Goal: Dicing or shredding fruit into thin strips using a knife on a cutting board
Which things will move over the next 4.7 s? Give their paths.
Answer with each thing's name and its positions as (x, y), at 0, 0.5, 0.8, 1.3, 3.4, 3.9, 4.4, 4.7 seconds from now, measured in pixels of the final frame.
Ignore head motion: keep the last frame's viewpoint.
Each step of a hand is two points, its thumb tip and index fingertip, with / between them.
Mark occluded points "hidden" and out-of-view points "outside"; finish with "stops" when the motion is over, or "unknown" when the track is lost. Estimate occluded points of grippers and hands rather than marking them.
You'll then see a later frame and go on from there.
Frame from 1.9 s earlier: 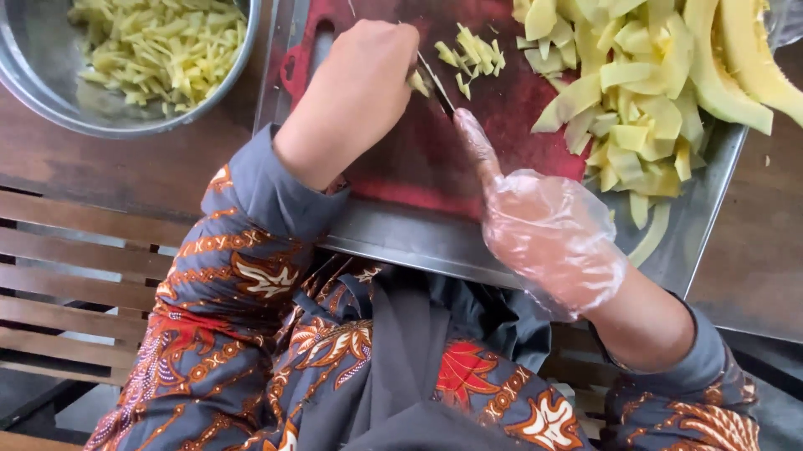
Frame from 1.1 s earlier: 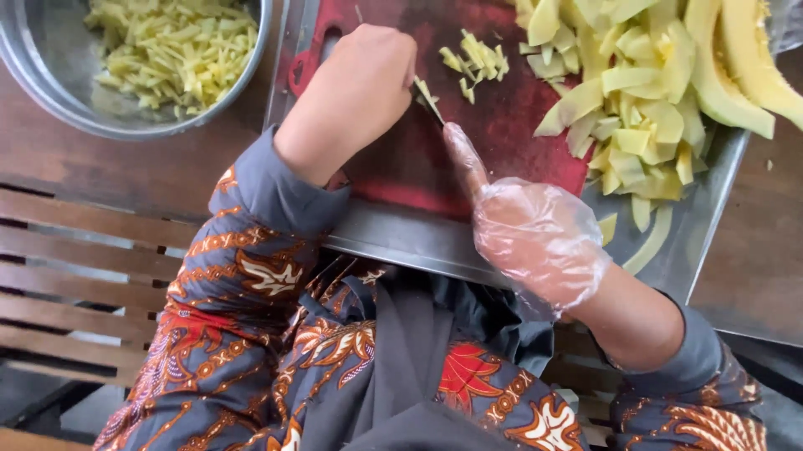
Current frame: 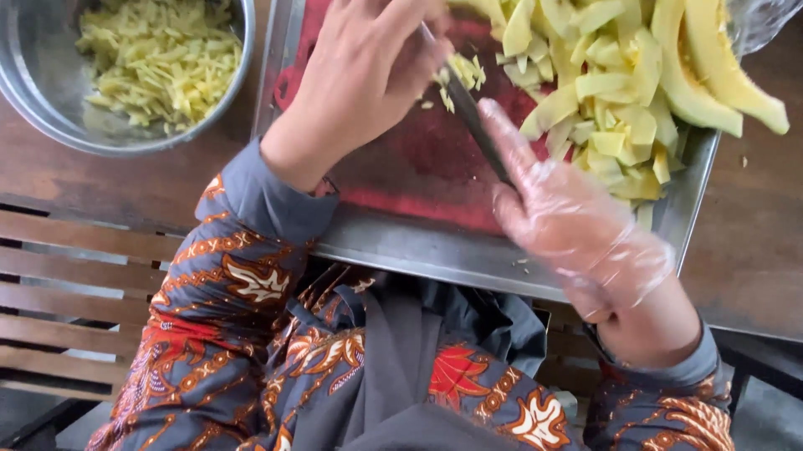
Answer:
kitchen knife: (474, 123) (474, 130) (460, 116) (464, 136) (572, 79) (422, 132) (366, 114) (426, 131)
flat pale green fruit slice: hidden hidden hidden hidden hidden (352, 26) (299, 12) (372, 60)
left hand: (442, 40)/(435, 28) (397, 73)/outside (422, 103)/(480, 96) (409, 80)/(430, 78) unknown
right hand: (498, 193)/(490, 102) (497, 203)/(487, 116) (549, 199)/(470, 143) (565, 203)/(473, 172) (572, 157)/(600, 74) (475, 286)/(446, 134) (398, 206)/(398, 164) (451, 193)/(441, 108)

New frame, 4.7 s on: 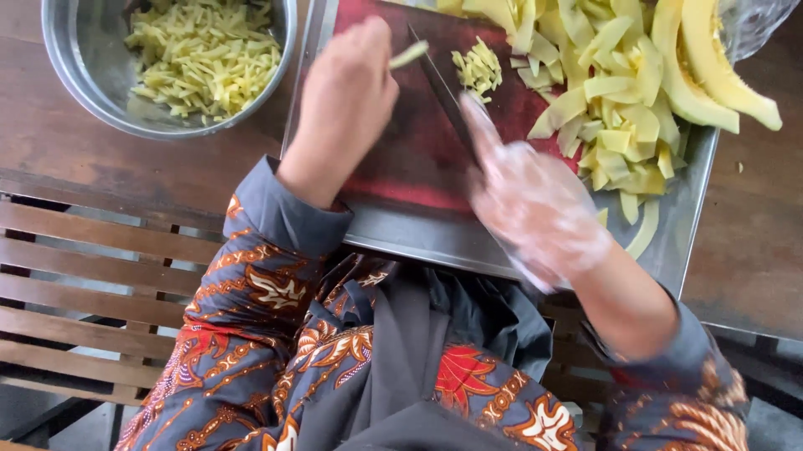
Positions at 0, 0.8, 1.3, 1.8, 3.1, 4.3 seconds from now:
kitchen knife: (457, 116) (499, 154) (483, 148) (468, 140) (450, 130) (477, 102)
flat pale green fruit slice: (405, 56) (419, 106) (411, 104) (410, 102) (406, 102) (399, 103)
left hand: (370, 68)/(375, 62) (390, 122)/(411, 115) (402, 118)/(423, 97) (402, 112)/(419, 94) (395, 114)/(405, 100) (350, 124)/(356, 126)
right hand: (478, 174)/(470, 96) (536, 233)/(543, 176) (569, 216)/(524, 183) (538, 214)/(502, 170) (516, 207)/(482, 156) (515, 201)/(501, 133)

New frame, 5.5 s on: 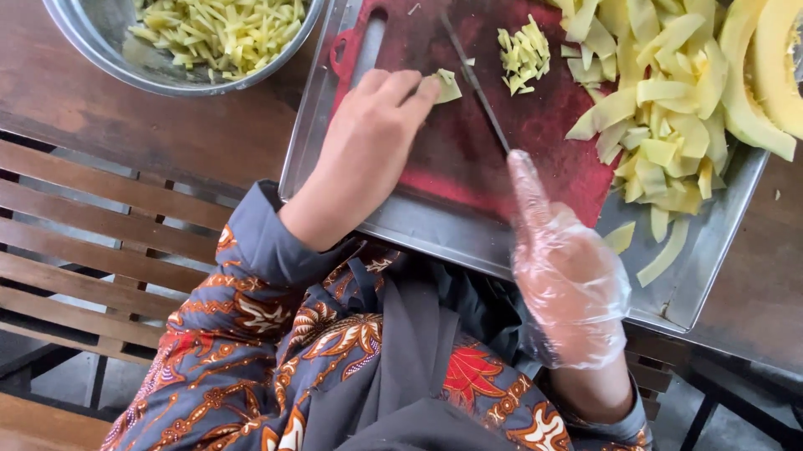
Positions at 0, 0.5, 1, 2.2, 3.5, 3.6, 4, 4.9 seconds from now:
kitchen knife: (491, 119) (495, 118) (519, 124) (502, 118) (504, 104) (504, 108) (502, 105) (500, 112)
flat pale green fruit slice: (444, 88) (467, 77) (477, 80) (477, 82) (475, 65) stops
left hand: (408, 109)/(428, 80) (413, 91)/(436, 97) (442, 88)/(450, 85) (451, 81)/(445, 97) (439, 69)/(444, 83) (438, 70)/(445, 81) (436, 71)/(443, 84) (428, 76)/(438, 87)
right hand: (534, 234)/(519, 158) (554, 231)/(525, 158) (550, 221)/(541, 161) (543, 212)/(529, 156) (530, 205)/(527, 147) (529, 205)/(527, 148) (529, 207)/(527, 146) (523, 214)/(525, 151)

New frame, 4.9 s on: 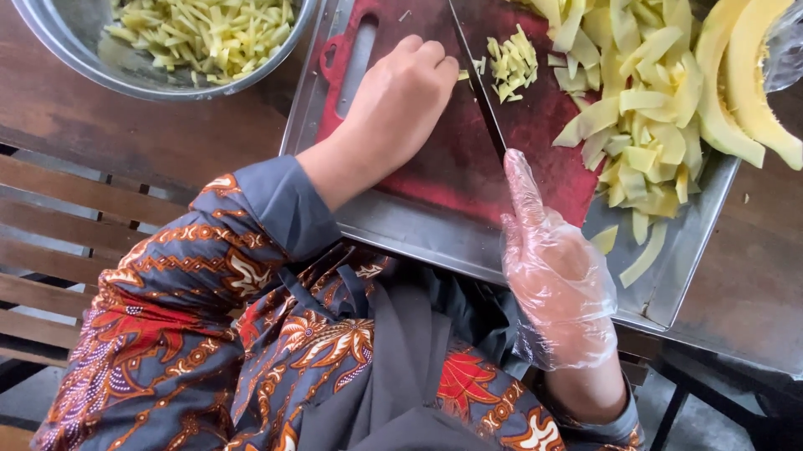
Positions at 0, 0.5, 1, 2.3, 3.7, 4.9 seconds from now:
right hand: (513, 219)/(516, 159) (512, 219)/(515, 153) (515, 212)/(505, 152) (511, 219)/(502, 159) (509, 224)/(503, 160) (505, 231)/(504, 170)

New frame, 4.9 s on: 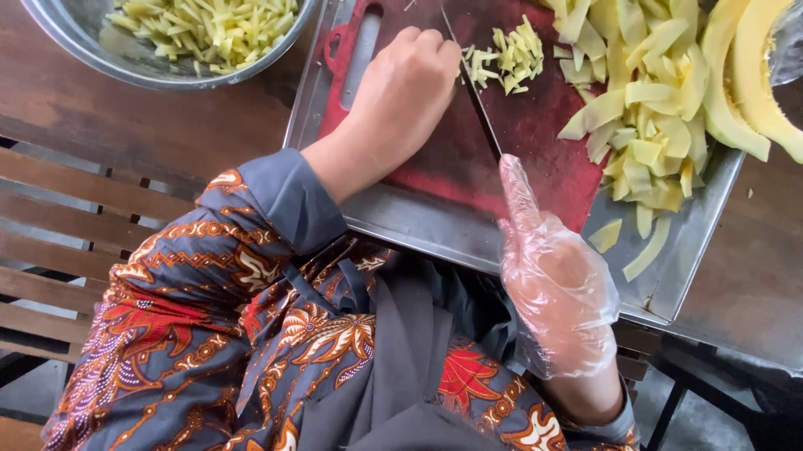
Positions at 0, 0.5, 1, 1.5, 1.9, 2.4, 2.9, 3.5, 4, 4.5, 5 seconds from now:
kitchen knife: (486, 124) (480, 120) (504, 124) (487, 124) (486, 132) (480, 133) (475, 125) (478, 130) (483, 137) (491, 138) (489, 145)
flat pale green fruit slice: hidden hidden (455, 77) (441, 43) (443, 65) (442, 67) (442, 62) (443, 58) (442, 61) (451, 69) hidden
left hand: (420, 72)/(431, 81) (423, 71)/(432, 77) (430, 80)/(439, 75) (418, 57)/(419, 55) (427, 73)/(426, 64) (424, 69)/(422, 64) (421, 68)/(421, 65) (422, 66)/(421, 65) (421, 65)/(422, 60) (420, 67)/(421, 68) (412, 58)/(424, 53)
right hand: (510, 224)/(510, 163) (515, 223)/(505, 159) (521, 227)/(525, 163) (518, 216)/(513, 165) (512, 235)/(512, 171) (510, 230)/(504, 172) (519, 219)/(503, 162) (511, 224)/(506, 170) (518, 236)/(510, 177) (522, 237)/(515, 172) (523, 242)/(518, 180)

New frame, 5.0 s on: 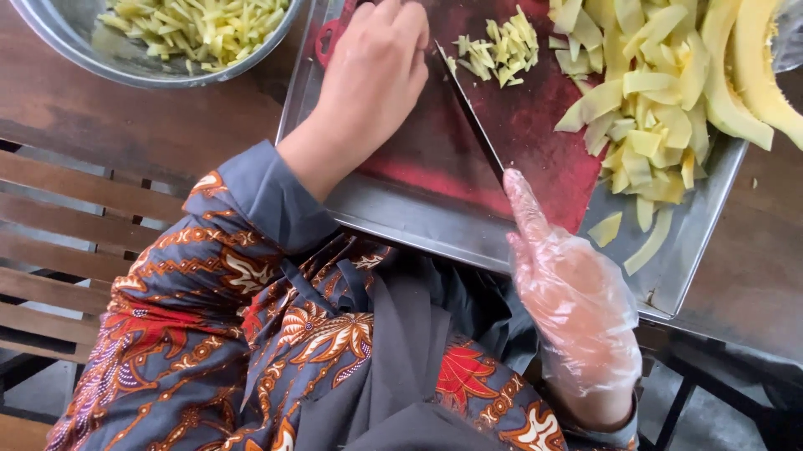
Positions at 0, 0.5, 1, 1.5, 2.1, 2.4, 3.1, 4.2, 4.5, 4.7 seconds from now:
kitchen knife: (484, 140) (494, 149) (532, 148) (531, 171) (606, 181) (626, 170) (633, 159) (643, 163) stops
long pointed fruit slice: hidden hidden hidden hidden hidden hidden hidden (506, 159) (504, 158) (510, 177)
left hand: (404, 53)/(416, 48) (424, 63)/(430, 66) (439, 78)/(521, 64) (439, 89)/(509, 80) (479, 72)/(484, 54) (511, 39)/(534, 13) outside (467, 125)/(498, 129) (489, 126)/(485, 141) (496, 133)/(513, 147)
right hand: (519, 239)/(514, 176) (533, 244)/(523, 185) (556, 234)/(552, 184) (563, 250)/(550, 205) (613, 277)/(627, 232) (619, 278)/(639, 229) (609, 273)/(639, 220) (621, 268)/(649, 218) stops

